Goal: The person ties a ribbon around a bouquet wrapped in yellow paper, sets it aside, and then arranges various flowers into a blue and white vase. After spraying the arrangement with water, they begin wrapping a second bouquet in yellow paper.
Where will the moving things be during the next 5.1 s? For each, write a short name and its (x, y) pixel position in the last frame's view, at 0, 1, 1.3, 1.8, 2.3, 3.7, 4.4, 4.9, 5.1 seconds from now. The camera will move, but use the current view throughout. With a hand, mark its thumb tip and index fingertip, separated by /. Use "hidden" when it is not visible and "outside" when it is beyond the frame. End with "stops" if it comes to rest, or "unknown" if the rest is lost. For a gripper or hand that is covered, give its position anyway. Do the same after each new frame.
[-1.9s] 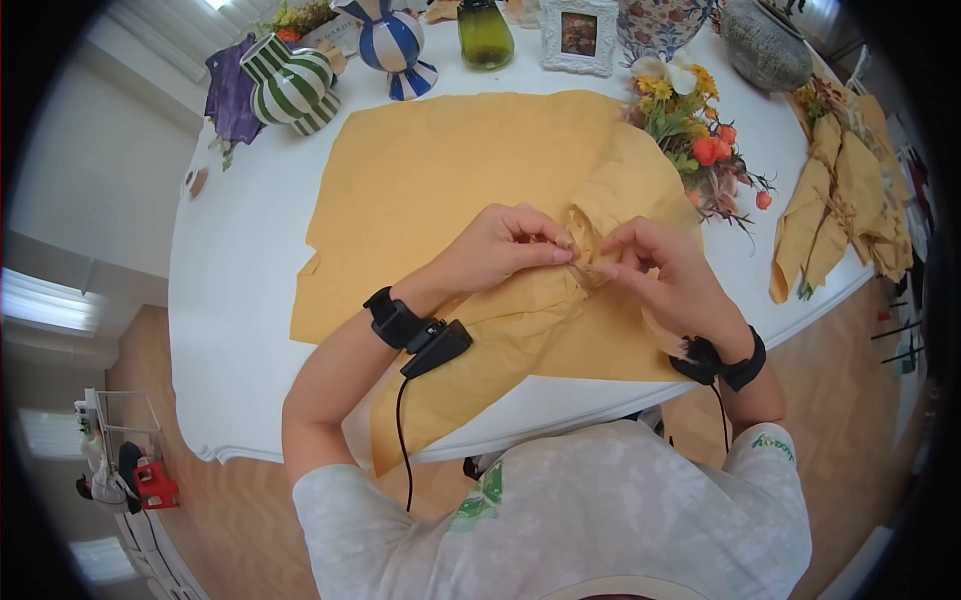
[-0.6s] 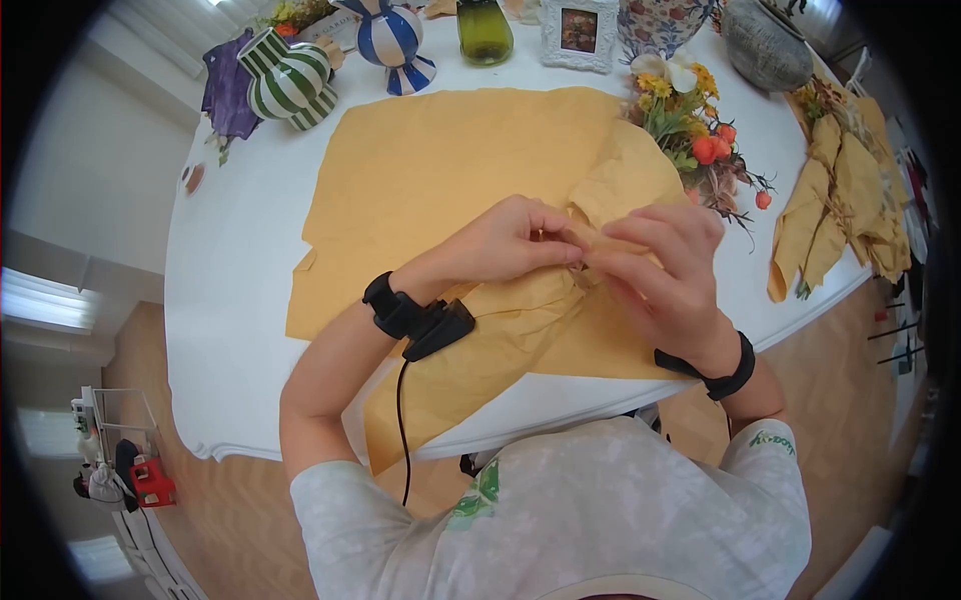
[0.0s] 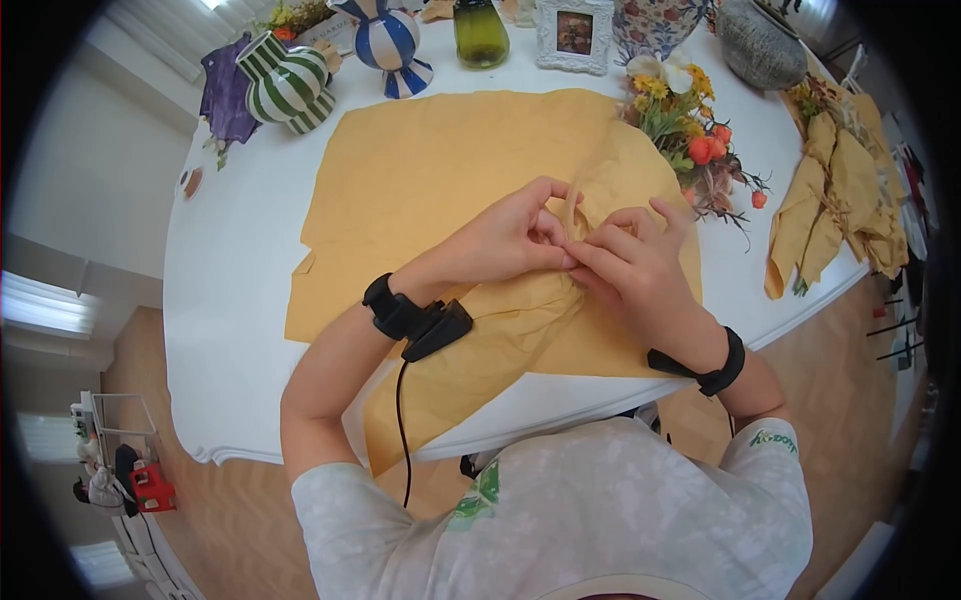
tan ribbon: (572, 247) (573, 256) (580, 260) (581, 260) (578, 272) (573, 267) (569, 268) (572, 260) (574, 256)
left hand: (576, 259)/(582, 210) (558, 254)/(558, 220) (560, 266)/(562, 261) (564, 263)/(568, 258) (558, 277)/(553, 274) (548, 257)/(546, 249) stops
right hand: (585, 273)/(581, 257) (595, 260)/(595, 251) (594, 257)/(601, 245) (592, 252)/(608, 243) (599, 273)/(605, 262) (606, 284)/(614, 278) (599, 288)/(609, 282) (605, 275)/(621, 267) (607, 267)/(616, 259)

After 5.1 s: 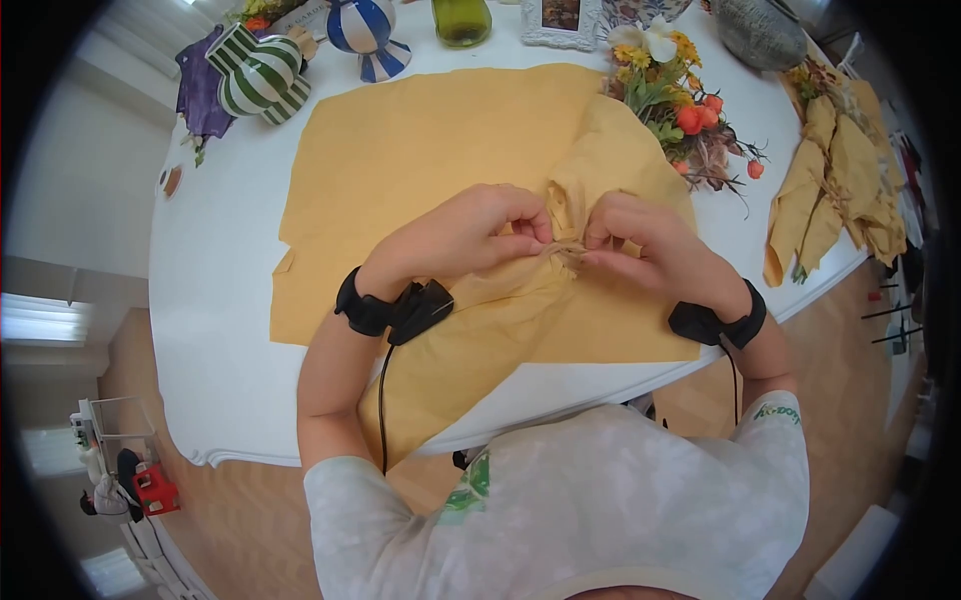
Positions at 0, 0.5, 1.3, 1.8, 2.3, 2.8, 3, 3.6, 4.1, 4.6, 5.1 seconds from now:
left hand: (536, 248)/(537, 241) (529, 250)/(536, 241) (537, 261)/(542, 250) (536, 254)/(540, 243) (537, 259)/(533, 252) (538, 268)/(537, 253) (540, 270)/(539, 255) (532, 252)/(524, 239) (536, 251)/(535, 240) (538, 257)/(534, 251) (541, 261)/(533, 253)
right hand: (598, 259)/(608, 250) (591, 273)/(609, 260) (593, 266)/(597, 255) (592, 261)/(602, 268) (604, 263)/(614, 264) (582, 246)/(593, 235) (581, 255)/(594, 243) (582, 281)/(597, 272) (604, 245)/(603, 235) (595, 268)/(589, 253) (583, 265)/(583, 254)

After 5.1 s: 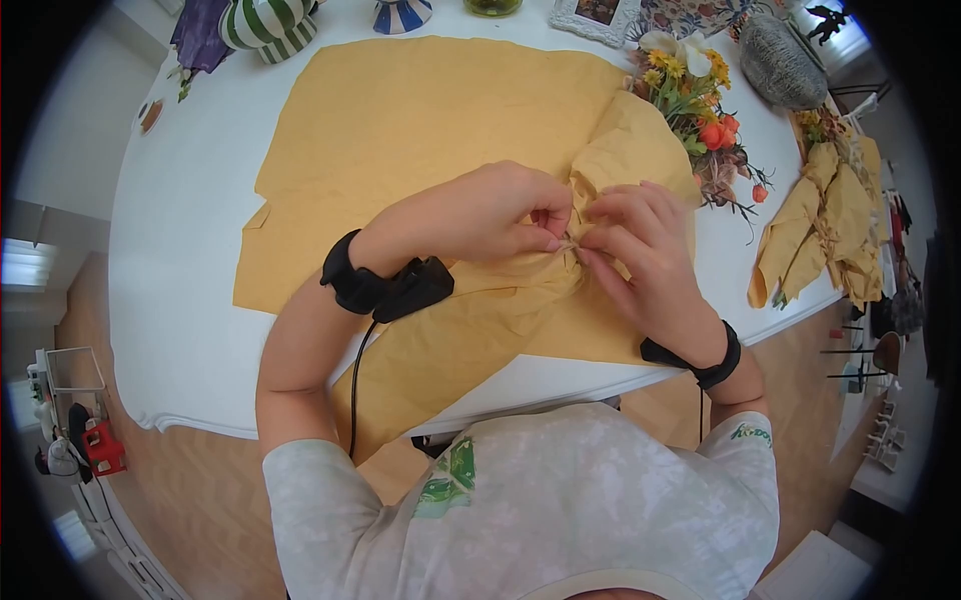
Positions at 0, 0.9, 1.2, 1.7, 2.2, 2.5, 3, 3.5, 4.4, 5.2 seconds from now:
bouquet of mixed artificial flowers: (695, 120) (695, 120) (695, 120) (695, 120) (696, 118) (699, 108) (757, 95) (756, 93) (709, 123) (709, 123)
crumpled yellow wrapping paper: (533, 280) (533, 280) (533, 280) (533, 280) (539, 272) (551, 277) (603, 270) (615, 252) (562, 250) (562, 250)
tan ribbon: (572, 243) (575, 239) (576, 238) (578, 241) (579, 248) (574, 248) (620, 244) (623, 222) (602, 217) (573, 208)
left hand: (553, 245)/(546, 235) (543, 237)/(543, 226) (541, 232)/(540, 221) (540, 232)/(539, 223) (562, 230)/(553, 201) (569, 287)/(550, 225) (616, 290)/(621, 212) (609, 252)/(620, 184) (582, 199)/(588, 194) (587, 204)/(586, 193)
right hand: (596, 256)/(601, 244) (626, 266)/(634, 257) (626, 271)/(639, 262) (645, 258)/(658, 248) (619, 269)/(624, 275) (621, 248)/(579, 247) (661, 234)/(627, 198) (665, 207)/(630, 182) (647, 217)/(651, 204) (650, 222)/(649, 209)

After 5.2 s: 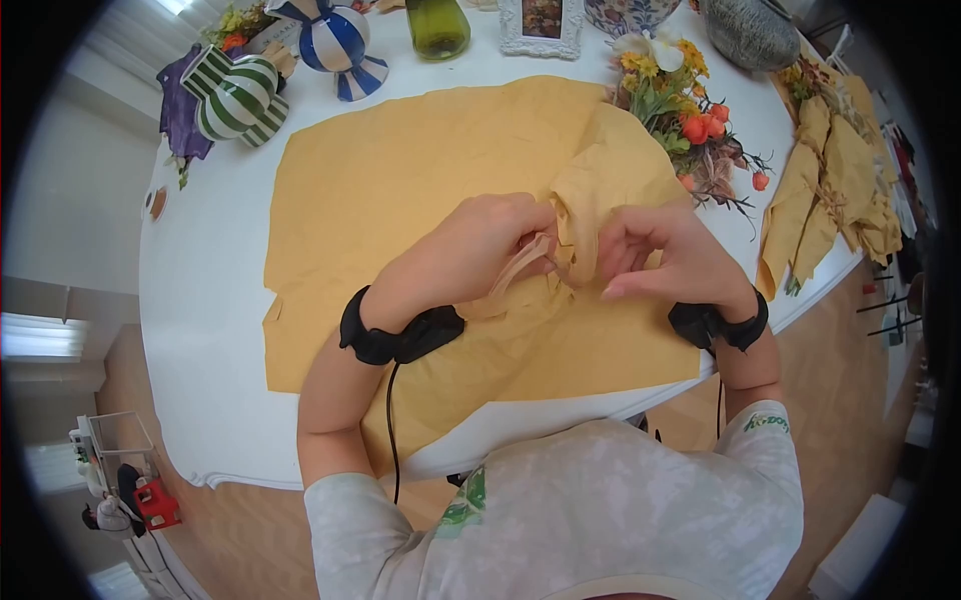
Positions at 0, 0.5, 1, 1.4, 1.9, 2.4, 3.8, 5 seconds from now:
bouquet of mixed artificial flowers: (677, 117) (677, 117) (677, 117) (677, 117) (677, 117) (677, 117) (687, 123) (722, 109)
crumpled yellow wrapping paper: (529, 300) (529, 300) (529, 300) (529, 300) (535, 301) (525, 303) (536, 287) (452, 218)
tan ribbon: (541, 255) (562, 261) (568, 279) (573, 282) (587, 274) (231, 151) (184, 273) (184, 273)
left hand: (548, 252)/(546, 241) (541, 265)/(540, 239) (366, 120)/(347, 100) (548, 275)/(567, 254) (511, 184)/(501, 183) (191, 153)/(198, 154) (530, 306)/(508, 259) (367, 158)/(357, 165)
right hand: (610, 261)/(610, 245) (577, 284)/(590, 277) (702, 372)/(673, 363) (652, 231)/(613, 198) (646, 241)/(610, 211) (640, 251)/(610, 214) (604, 243)/(590, 240) (585, 190)/(557, 162)

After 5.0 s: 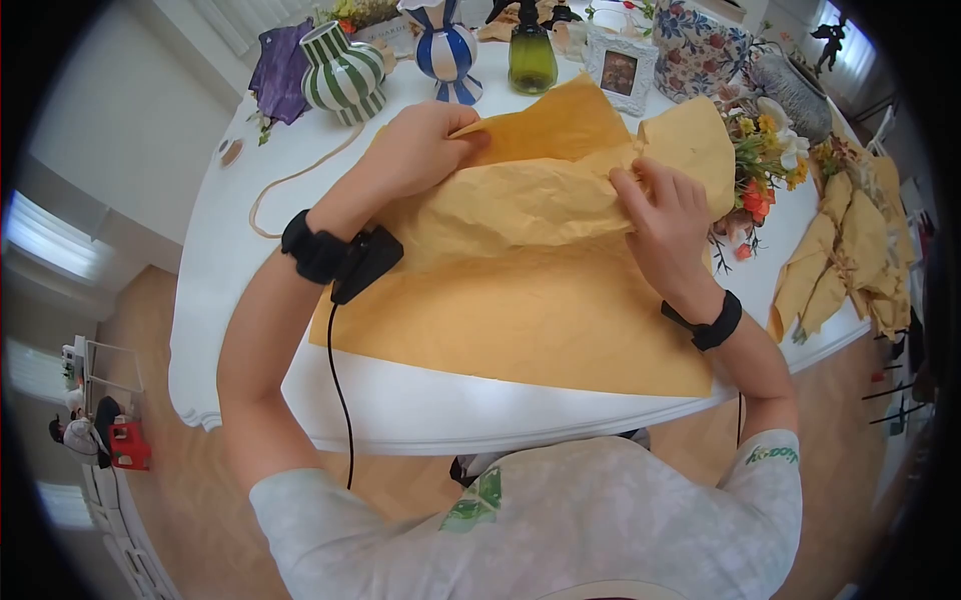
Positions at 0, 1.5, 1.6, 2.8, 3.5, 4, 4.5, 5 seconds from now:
bouquet of mixed artificial flowers: (751, 168) (742, 215) (745, 215) (760, 181) (756, 205) (740, 195) stops
crumpled yellow wrapping paper: (541, 202) (611, 215) (618, 212) (625, 205) (599, 231) (602, 236) (605, 242) (615, 230)
left hand: (485, 143)/(471, 148) (579, 269)/(564, 205) (580, 266)/(559, 210) (560, 244)/(558, 201) (553, 298)/(551, 258) (570, 268)/(548, 224) (547, 236)/(542, 228) (536, 276)/(542, 274)
right hand: (639, 206)/(623, 179) (643, 326)/(635, 313) (648, 304)/(634, 295) (653, 241)/(630, 222) (660, 279)/(641, 254) (719, 259)/(725, 221) (694, 220)/(702, 208) (753, 316)/(751, 309)

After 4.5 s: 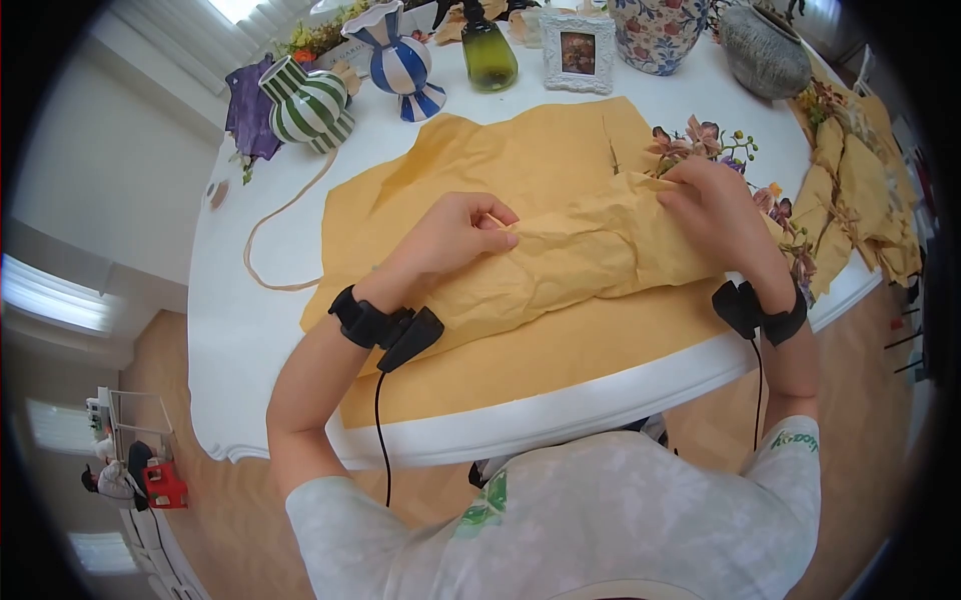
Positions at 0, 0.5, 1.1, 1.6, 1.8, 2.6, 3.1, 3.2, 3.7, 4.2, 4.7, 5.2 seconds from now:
bouquet of mixed artificial flowers: (713, 156) (713, 156) (675, 222) (672, 214) (640, 98) (194, 137) (225, 108) (235, 76) (225, 16) outside (390, 1) (299, 32)
crumpled yellow wrapping paper: (548, 247) (529, 244) (574, 283) (586, 288) (582, 280) (486, 267) (492, 257) (487, 252) (460, 256) stops
left hand: (514, 240)/(510, 231) (492, 288)/(502, 284) (570, 275)/(556, 232) (569, 259)/(552, 236) (524, 187)/(502, 165) (238, 162)/(242, 160) (281, 165)/(284, 162) (296, 163)/(299, 162) (286, 116)/(279, 112) (328, 114)/(281, 111) (387, 125)/(406, 106) (368, 97)/(352, 86)
right hand: (666, 198)/(675, 183) (739, 296)/(736, 289) (729, 400)/(720, 350) (735, 394)/(734, 393) (756, 352)/(746, 347) (734, 224)/(732, 229) (706, 175)/(698, 188) (696, 164)/(683, 169) (568, 271)/(542, 192) (285, 99)/(314, 26) (399, 16)/(380, 11) (351, 81)/(363, 84)

